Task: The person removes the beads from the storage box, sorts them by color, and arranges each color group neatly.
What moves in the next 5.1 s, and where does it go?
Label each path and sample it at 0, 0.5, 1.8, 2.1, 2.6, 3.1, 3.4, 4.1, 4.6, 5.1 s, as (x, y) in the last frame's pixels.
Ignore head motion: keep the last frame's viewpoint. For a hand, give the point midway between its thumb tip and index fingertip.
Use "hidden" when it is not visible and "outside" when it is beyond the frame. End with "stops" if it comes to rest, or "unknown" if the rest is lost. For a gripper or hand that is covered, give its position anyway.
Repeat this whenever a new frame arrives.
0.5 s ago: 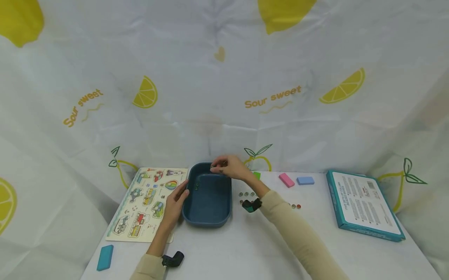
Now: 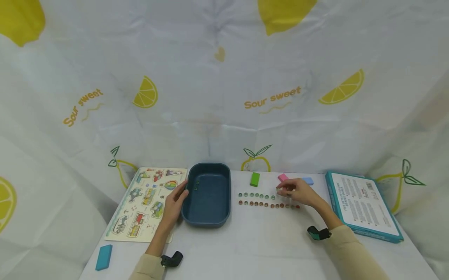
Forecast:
green glass bead: (198, 184) (198, 184) (198, 184) (198, 183) (216, 172) (279, 191) (285, 198) stops
right hand: (283, 192) (284, 200) (203, 181) (203, 182) (220, 174) (283, 193) (292, 201) (279, 185) (216, 175) (199, 191)

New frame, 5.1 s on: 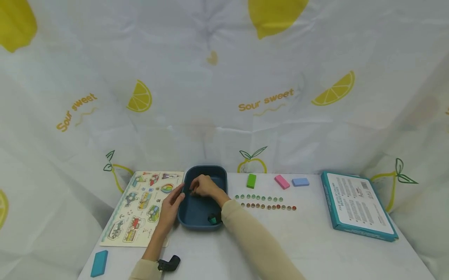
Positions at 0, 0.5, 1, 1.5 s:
green glass bead: (192, 192) (206, 178) (279, 192) (286, 199)
right hand: (195, 193) (212, 179) (284, 194) (291, 202)

